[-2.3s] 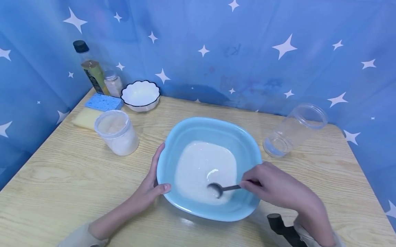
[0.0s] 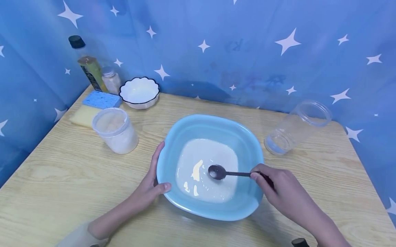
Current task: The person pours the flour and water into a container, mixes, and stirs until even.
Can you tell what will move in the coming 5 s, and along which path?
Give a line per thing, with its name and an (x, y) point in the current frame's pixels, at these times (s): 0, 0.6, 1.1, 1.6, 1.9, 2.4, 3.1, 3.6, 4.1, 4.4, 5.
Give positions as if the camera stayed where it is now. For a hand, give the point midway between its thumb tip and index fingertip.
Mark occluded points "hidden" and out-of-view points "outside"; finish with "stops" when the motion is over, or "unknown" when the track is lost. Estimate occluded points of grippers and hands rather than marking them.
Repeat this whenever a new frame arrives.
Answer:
dark brown long-handled spoon: (238, 174) (242, 176) (239, 164) (222, 154) (211, 157) (211, 158) (218, 157) (221, 148) (200, 148) (198, 153) (204, 156)
right hand: (255, 180) (256, 178) (255, 164) (237, 151) (226, 153) (224, 152) (230, 155) (234, 145) (214, 144) (212, 149) (218, 152)

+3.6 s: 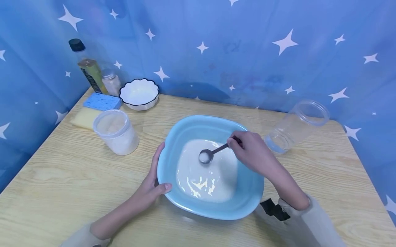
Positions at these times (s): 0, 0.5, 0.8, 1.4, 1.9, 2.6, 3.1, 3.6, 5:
dark brown long-handled spoon: (220, 148) (199, 148) (198, 153) (203, 156) (236, 154) (238, 168) (222, 183) (224, 182) (207, 174)
right hand: (233, 145) (213, 144) (211, 149) (217, 152) (248, 149) (251, 162) (235, 177) (237, 179) (224, 171)

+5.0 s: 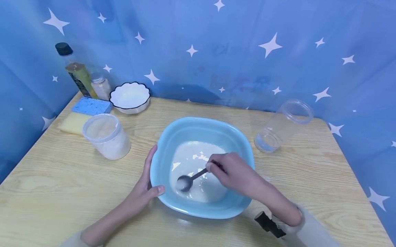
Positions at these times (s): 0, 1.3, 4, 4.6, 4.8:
dark brown long-handled spoon: (199, 174) (231, 157) (225, 164) (222, 181) (234, 173)
right hand: (215, 171) (239, 151) (236, 160) (237, 174) (245, 164)

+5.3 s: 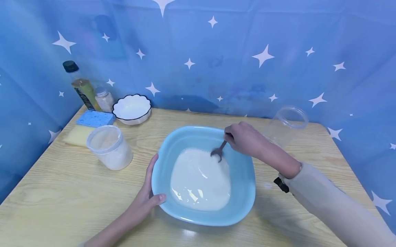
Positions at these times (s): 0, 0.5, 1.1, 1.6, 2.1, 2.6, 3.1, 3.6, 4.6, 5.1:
dark brown long-handled spoon: (223, 145) (195, 149) (205, 185) (218, 154) (210, 157) (222, 167) (212, 185) (215, 151) (210, 166) (232, 165)
right hand: (234, 141) (207, 146) (222, 177) (229, 153) (224, 158) (235, 162) (229, 178) (230, 152) (229, 163) (245, 161)

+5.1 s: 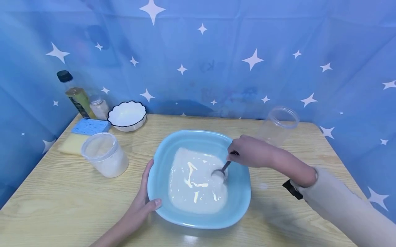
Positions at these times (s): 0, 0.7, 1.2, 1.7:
dark brown long-handled spoon: (226, 166) (244, 176) (246, 177) (258, 172)
right hand: (238, 161) (264, 186) (268, 189) (278, 185)

